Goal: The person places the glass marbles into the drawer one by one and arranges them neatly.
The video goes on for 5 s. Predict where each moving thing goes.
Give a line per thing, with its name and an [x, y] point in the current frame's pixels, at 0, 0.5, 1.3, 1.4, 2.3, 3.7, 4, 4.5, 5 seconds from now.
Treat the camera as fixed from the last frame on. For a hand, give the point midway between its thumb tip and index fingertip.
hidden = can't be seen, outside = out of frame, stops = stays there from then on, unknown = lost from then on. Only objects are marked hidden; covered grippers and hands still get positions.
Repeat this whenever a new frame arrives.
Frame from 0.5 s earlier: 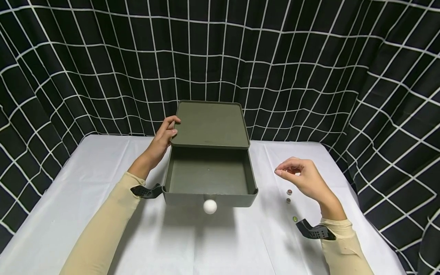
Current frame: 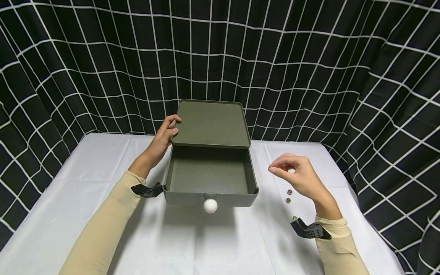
dark glass marble: [270, 169] [264, 165] [250, 164] [247, 163] [237, 183] hidden hidden hidden hidden
right hand: [276, 166] [270, 163] [258, 163] [255, 162] [251, 160] [279, 160] [284, 161] [288, 165] [292, 172]

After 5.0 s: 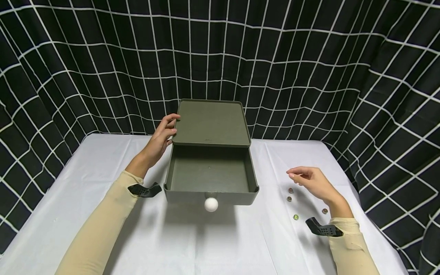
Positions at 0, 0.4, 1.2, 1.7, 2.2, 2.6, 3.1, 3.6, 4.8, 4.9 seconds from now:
reddish glass marble: [291, 190] [291, 190] [291, 190] [290, 190] [290, 190] [289, 188] [287, 180] [288, 166] [262, 154] [259, 156]
right hand: [292, 171] [295, 176] [294, 184] [293, 185] [293, 185] [293, 182] [291, 176] [291, 165] [268, 155] [266, 156]

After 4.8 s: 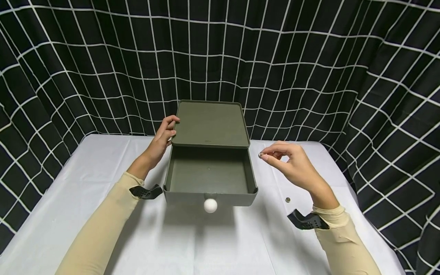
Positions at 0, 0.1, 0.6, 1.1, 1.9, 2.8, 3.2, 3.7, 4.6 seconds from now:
reddish glass marble: [261, 155] [258, 157] [246, 160] [240, 163] [224, 191] stops
right hand: [267, 156] [265, 156] [254, 159] [249, 162] [247, 161] [265, 160] [275, 163] [287, 166] [291, 190]

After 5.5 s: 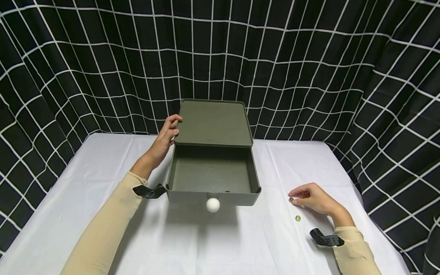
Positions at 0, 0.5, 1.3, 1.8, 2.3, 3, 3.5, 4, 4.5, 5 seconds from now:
olive glass marble: [291, 199] [290, 199] [290, 191] [287, 188] [284, 180] [277, 173] [270, 169] [266, 162] [253, 160] [246, 161]
right hand: [293, 193] [293, 193] [293, 186] [290, 183] [287, 177] [282, 170] [275, 167] [273, 162] [262, 160] [254, 161]

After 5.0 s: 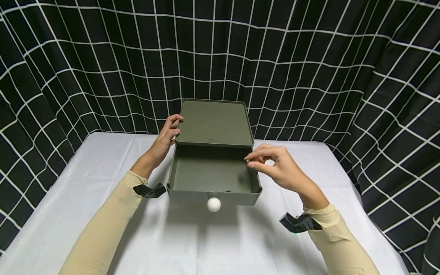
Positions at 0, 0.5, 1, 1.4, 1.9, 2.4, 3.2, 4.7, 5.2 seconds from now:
olive glass marble: [247, 161] [239, 180] hidden hidden hidden hidden hidden hidden hidden
red-brown glass marble: [327, 213] [327, 213] [327, 213] [327, 213] [327, 213] [327, 213] [327, 213] [326, 206] [320, 198]
right hand: [255, 161] [259, 158] [280, 158] [291, 163] [304, 172] [318, 185] [325, 204] [324, 198] [318, 190]

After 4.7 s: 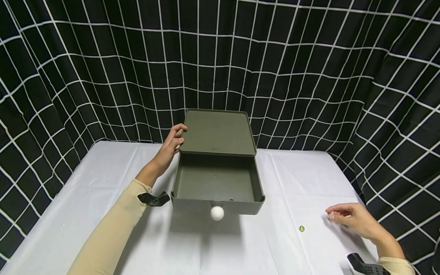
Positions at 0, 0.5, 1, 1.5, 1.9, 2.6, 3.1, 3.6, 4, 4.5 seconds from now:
red-brown glass marble: [330, 215] [323, 206] [317, 199] [311, 193] [304, 187] [285, 177] [271, 172] [259, 170] [249, 173] [246, 174]
right hand: [327, 207] [321, 199] [315, 193] [309, 188] [303, 184] [287, 174] [275, 170] [264, 168] [256, 171] [253, 173]

